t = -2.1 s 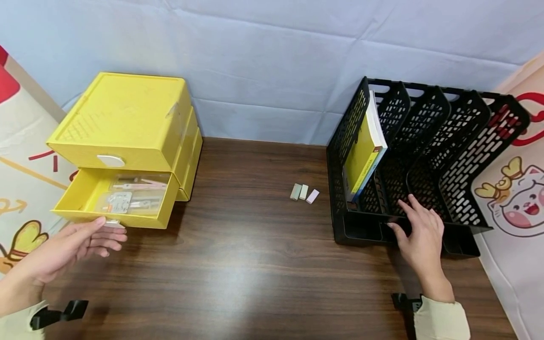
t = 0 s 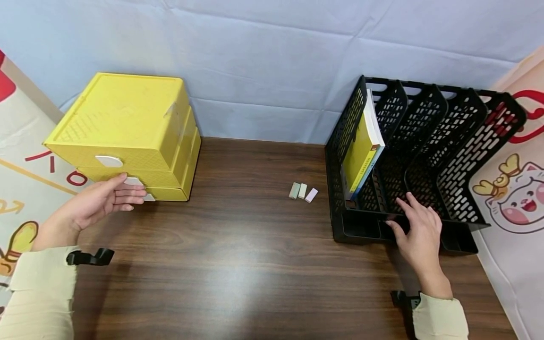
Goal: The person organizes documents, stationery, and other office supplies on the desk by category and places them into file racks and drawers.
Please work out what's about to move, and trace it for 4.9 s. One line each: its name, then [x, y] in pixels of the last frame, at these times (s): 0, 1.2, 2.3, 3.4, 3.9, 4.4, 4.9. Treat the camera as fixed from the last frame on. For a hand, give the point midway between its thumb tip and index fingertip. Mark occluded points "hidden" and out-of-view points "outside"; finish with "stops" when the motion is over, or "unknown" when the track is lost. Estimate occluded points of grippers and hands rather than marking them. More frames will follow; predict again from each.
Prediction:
yellow drawer with white handle: [151, 194] [151, 194] [144, 192] [141, 197] [139, 203] [136, 209] [135, 212]
left hand: [142, 184] [149, 201] [156, 199] [153, 209] [149, 221] [145, 232] [143, 239]

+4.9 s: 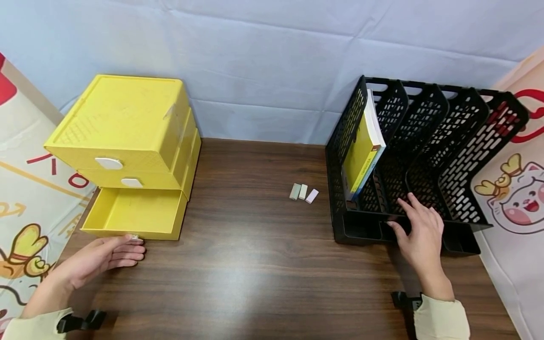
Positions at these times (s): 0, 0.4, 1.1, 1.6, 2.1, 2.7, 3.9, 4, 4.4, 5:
left hand: [143, 241] [142, 242] [145, 242] [134, 253] [160, 241] [250, 211] [305, 191] [305, 191] [303, 196] [298, 199]

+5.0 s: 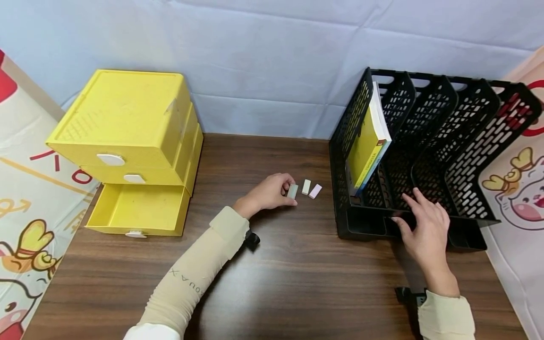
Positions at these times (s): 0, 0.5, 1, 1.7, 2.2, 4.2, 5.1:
pale green eraser: [292, 191] [284, 194] [258, 201] [200, 203] [167, 211] hidden hidden
left hand: [301, 195] [292, 199] [267, 206] [210, 208] [176, 216] unknown

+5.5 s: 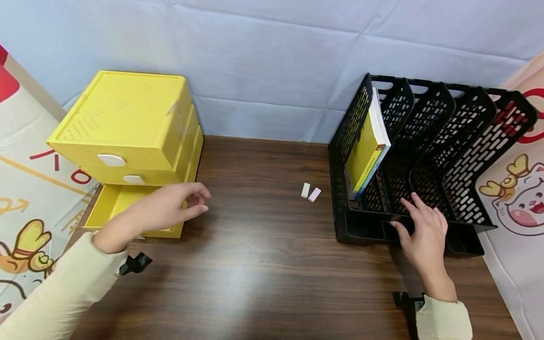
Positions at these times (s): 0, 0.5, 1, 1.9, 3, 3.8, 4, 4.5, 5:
cream eraser: [305, 190] [305, 190] [305, 190] [305, 189] [302, 189] [304, 190] [295, 192] [263, 191] [229, 196]
left hand: [214, 205] [250, 200] [289, 196] [312, 186] [312, 192] [312, 194] [305, 196] [272, 196] [238, 201]

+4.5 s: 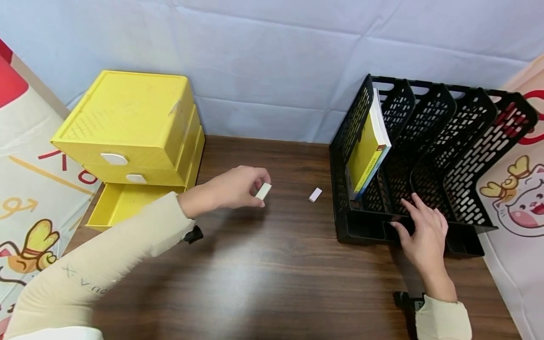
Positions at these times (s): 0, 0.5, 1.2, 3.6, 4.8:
cream eraser: [264, 191] [230, 196] [175, 209] hidden [170, 223]
left hand: [273, 196] [239, 201] [184, 217] unknown

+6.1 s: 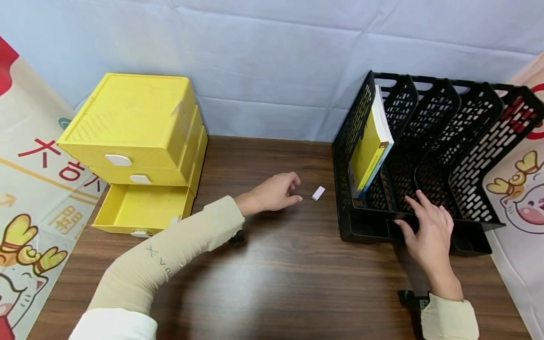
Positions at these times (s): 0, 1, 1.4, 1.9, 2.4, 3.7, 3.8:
pale pink eraser: [319, 193] [320, 191] [320, 192] [317, 191] [322, 203] [255, 203] [251, 203]
left hand: [307, 191] [328, 192] [327, 193] [325, 193] [327, 205] [260, 204] [255, 205]

